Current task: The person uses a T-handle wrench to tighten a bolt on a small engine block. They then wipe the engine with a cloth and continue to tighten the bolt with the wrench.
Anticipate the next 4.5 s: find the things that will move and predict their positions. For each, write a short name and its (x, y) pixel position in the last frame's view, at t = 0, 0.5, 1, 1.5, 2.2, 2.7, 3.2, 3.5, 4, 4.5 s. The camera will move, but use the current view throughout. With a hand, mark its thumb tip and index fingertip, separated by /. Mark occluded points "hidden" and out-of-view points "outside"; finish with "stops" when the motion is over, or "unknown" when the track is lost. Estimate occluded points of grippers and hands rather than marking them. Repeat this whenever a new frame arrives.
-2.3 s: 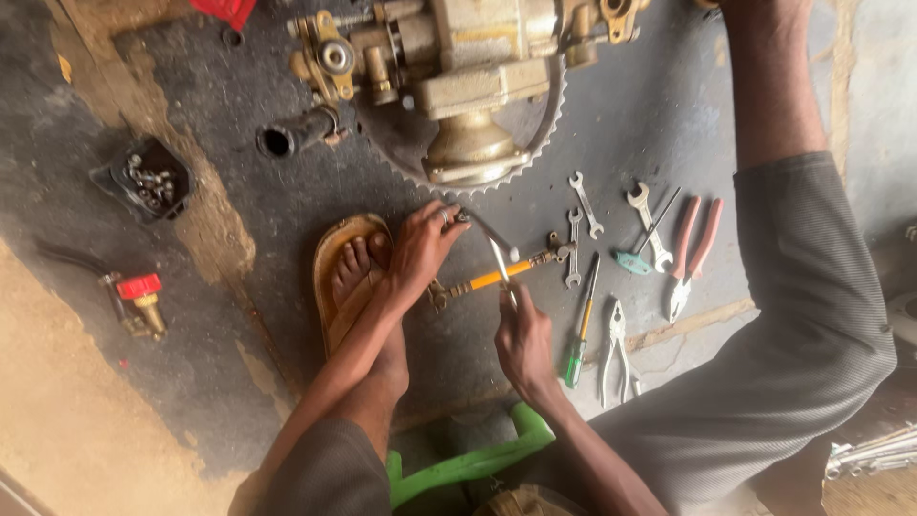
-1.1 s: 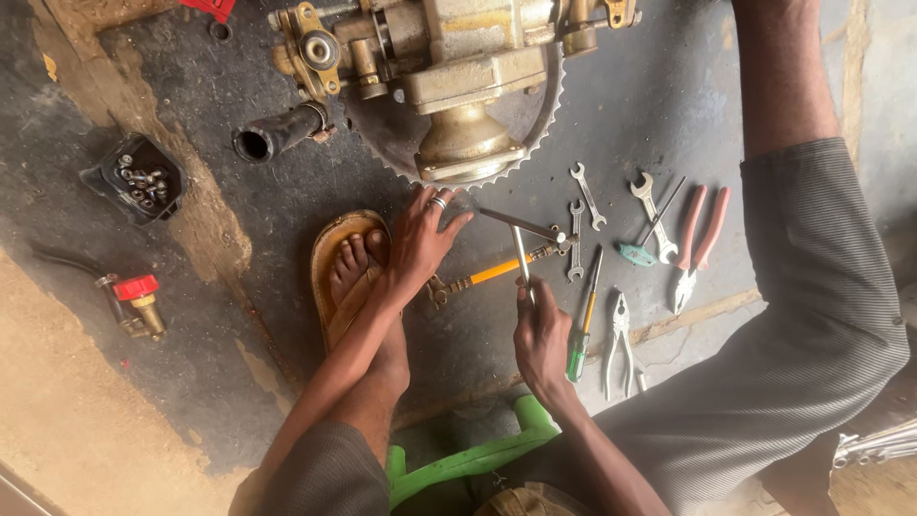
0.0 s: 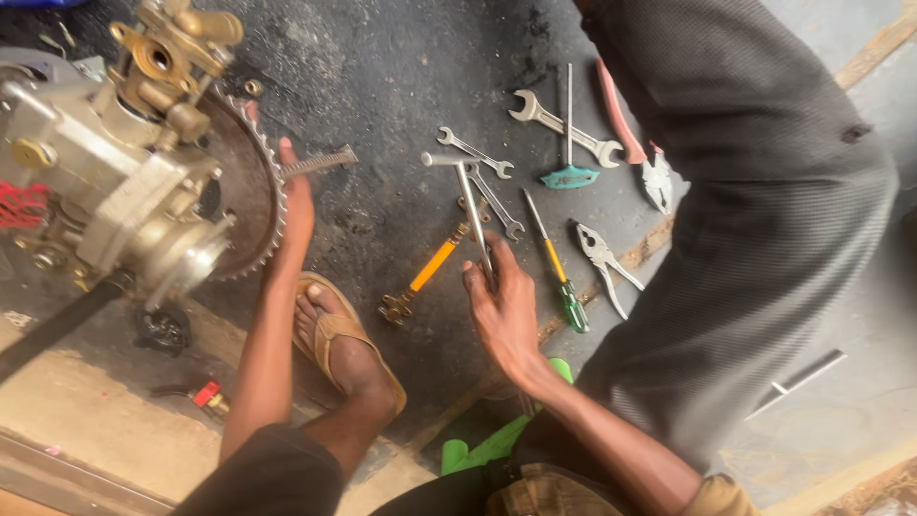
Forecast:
long silver T-handle wrench: (476, 222) (473, 226) (435, 263) (407, 293) (398, 283) (410, 266) (398, 282) (404, 276) (408, 287) (411, 293)
small dark bolt: (252, 87) (298, 180) (341, 266) (348, 257) (345, 257) (350, 253) (348, 253) (350, 248) stops
left hand: (288, 152)/(260, 131) (316, 182)/(310, 169) (353, 259)/(339, 255) (365, 253)/(344, 234) (361, 254)/(336, 230) (363, 252)/(348, 237) stops
right hand: (471, 265)/(478, 235) (472, 266)/(478, 238) (442, 296)/(444, 295) (417, 323)/(426, 312) (412, 311)/(416, 302) (425, 294)/(429, 291) (414, 308)/(419, 301) (418, 304)/(419, 293) (418, 312)/(418, 300) (419, 315)/(422, 308)

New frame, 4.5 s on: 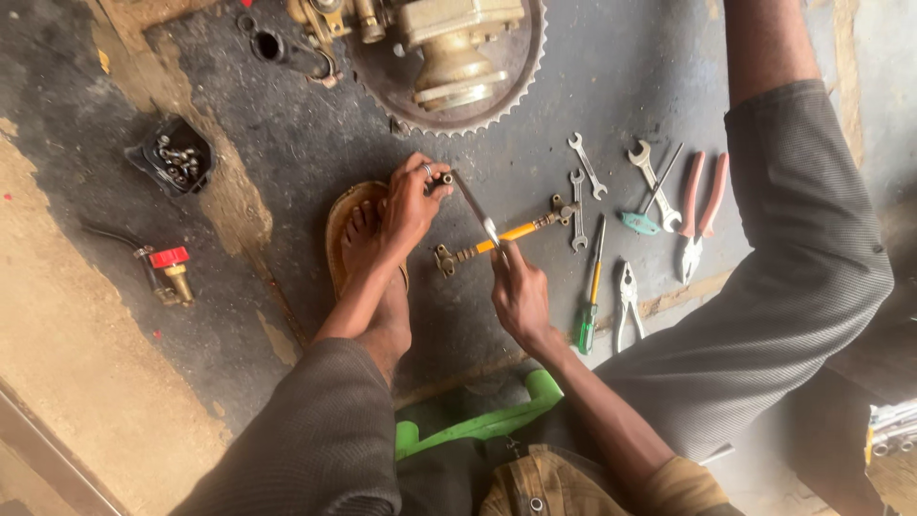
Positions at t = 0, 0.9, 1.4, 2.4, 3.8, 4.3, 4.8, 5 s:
long silver T-handle wrench: (493, 236) (517, 210) (510, 221) (516, 249) stops
metal engine pump block with brass fittings: (454, 11) (454, 11) (454, 11) (454, 11) outside stops
small dark bolt: (443, 179) (434, 175) (439, 179) (582, 135) outside outside outside outside
left hand: (450, 190)/(448, 168) (445, 181)/(438, 166) (454, 186)/(452, 172) (457, 225)/(475, 174) (431, 124)/outside stops
right hand: (496, 256)/(500, 252) (525, 240)/(527, 231) (516, 263)/(525, 227) (549, 141)/(543, 116) outside outside outside outside

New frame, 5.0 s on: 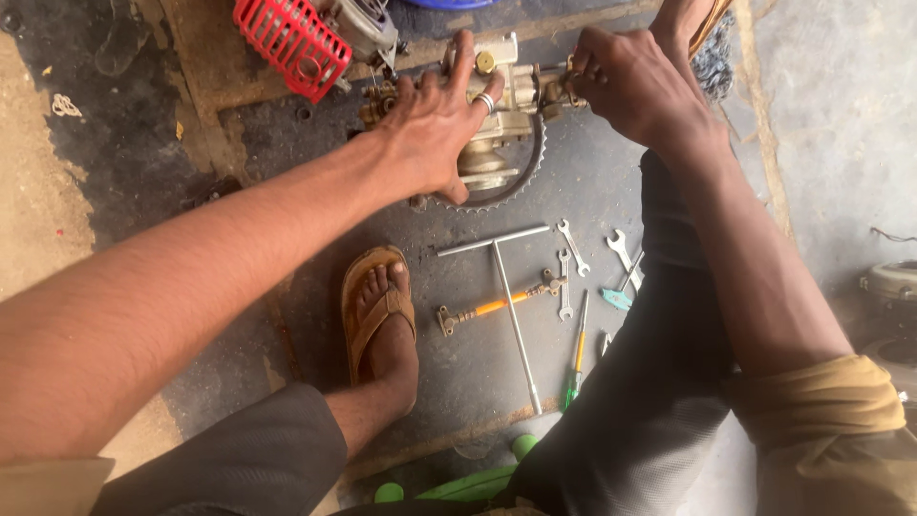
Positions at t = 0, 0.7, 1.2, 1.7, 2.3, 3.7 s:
long silver T-handle wrench: (514, 315) (514, 315) (514, 315) (521, 325) (626, 351) (573, 346)
metal engine pump block with brass fittings: (480, 95) (481, 94) (485, 110) (477, 115) (474, 100) (458, 113)
left hand: (454, 210)/(493, 72) (451, 208)/(496, 55) (387, 178)/(516, 97) (417, 196)/(518, 86) (521, 134)/(514, 37) (495, 133)/(488, 65)
right hand: (578, 70)/(580, 65) (578, 61)/(590, 68) (523, 264)/(530, 233) (522, 252)/(526, 258) (661, 433)/(634, 435) (609, 423)/(593, 430)

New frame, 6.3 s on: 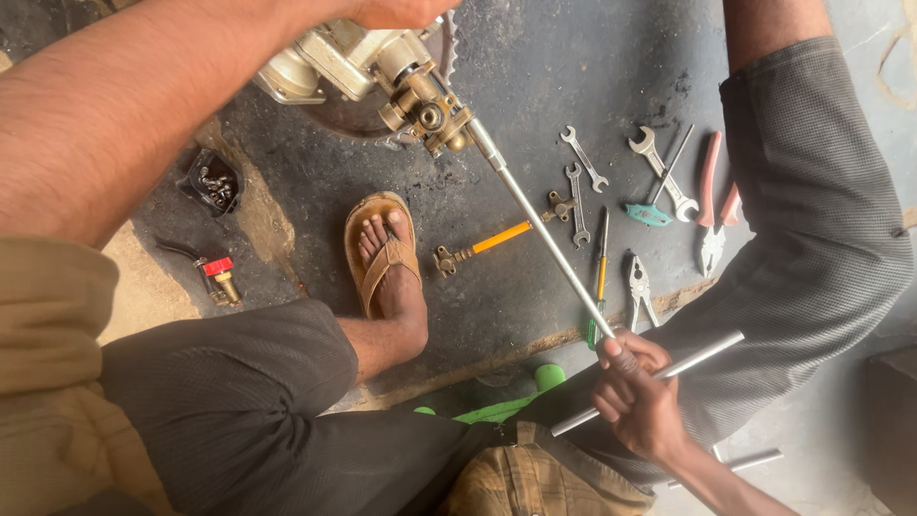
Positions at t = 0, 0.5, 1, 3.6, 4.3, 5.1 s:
long silver T-handle wrench: (570, 275) (606, 256) (630, 236) (600, 216) (636, 248) (623, 263)
metal engine pump block with brass fittings: hidden hidden (379, 42) (351, 40) (378, 7) (378, 7)
right hand: (614, 344)/(610, 363) (689, 318)/(702, 336) (733, 302)/(731, 324) (678, 294)/(652, 242) (740, 342)/(798, 300) (668, 408)/(718, 362)

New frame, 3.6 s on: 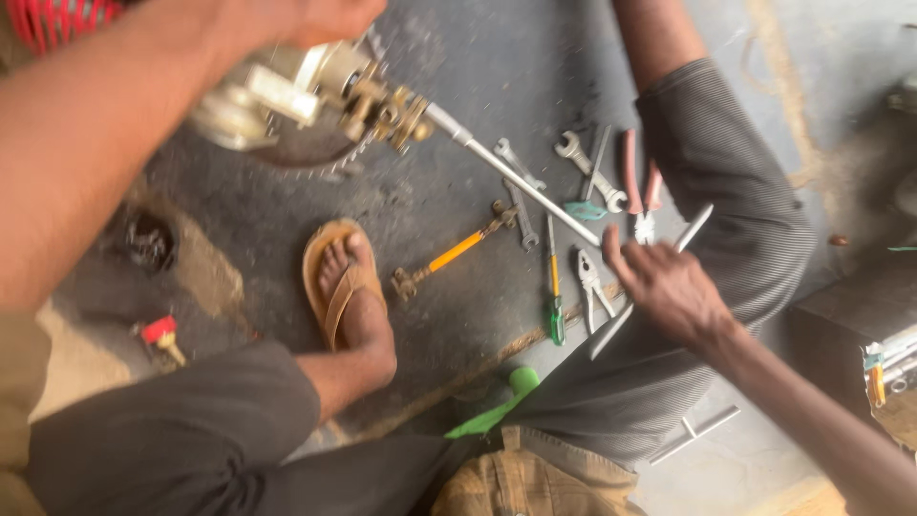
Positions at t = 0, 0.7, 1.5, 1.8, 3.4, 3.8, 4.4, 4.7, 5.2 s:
long silver T-handle wrench: (556, 211) (597, 234) (589, 249) (546, 235) (615, 313) (530, 248) (543, 248) (540, 245) (558, 243)
metal engine pump block with brass fittings: (294, 72) (328, 40) stops
left hand: (351, 24)/(314, 30) (640, 256)/(600, 258) (619, 268)/(572, 265) (589, 269)/(540, 264) unknown
right hand: (637, 271)/(607, 227) (700, 303)/(740, 257) (652, 375)/(687, 324) (619, 341)/(616, 306) (623, 335)/(610, 304) (639, 343)/(625, 317) outside outside outside

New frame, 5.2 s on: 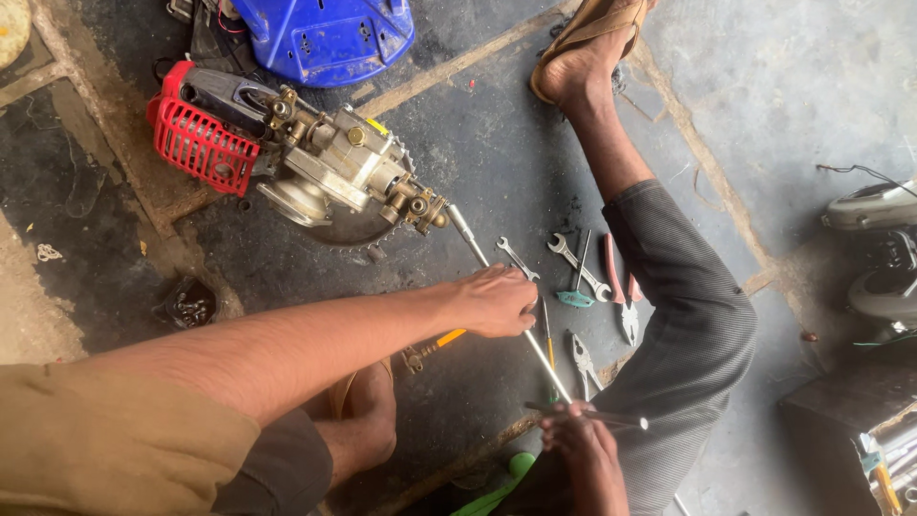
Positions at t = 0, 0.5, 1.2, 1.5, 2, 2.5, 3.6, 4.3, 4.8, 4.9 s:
long silver T-handle wrench: (523, 327) (702, 344) hidden hidden hidden hidden hidden hidden hidden hidden
metal engine pump block with brass fittings: (344, 165) (344, 165) (399, 173) (351, 181) (314, 149) (346, 154) (342, 136) (348, 143) (358, 143) (356, 148)
gray-blue cleaning cloth: (614, 89) (614, 89) (614, 89) (614, 89) (614, 89) (590, 21) (342, 156) (360, 166) (330, 88) (277, 124)
left hand: (527, 320)/(514, 318) (640, 327)/(677, 306) (392, 228)/(409, 182) (349, 243)/(348, 214) (290, 230)/(281, 166) (242, 236)/(233, 169) (317, 207)/(280, 154) (323, 202)/(280, 149) stops
right hand: outside/(601, 3) outside (684, 29)/(644, 18) (571, 9)/outside (447, 27)/outside (586, 60)/(585, 34) (376, 185)/(369, 160) (392, 200)/(380, 167) (362, 97)/(351, 71) (345, 128)/(319, 110)

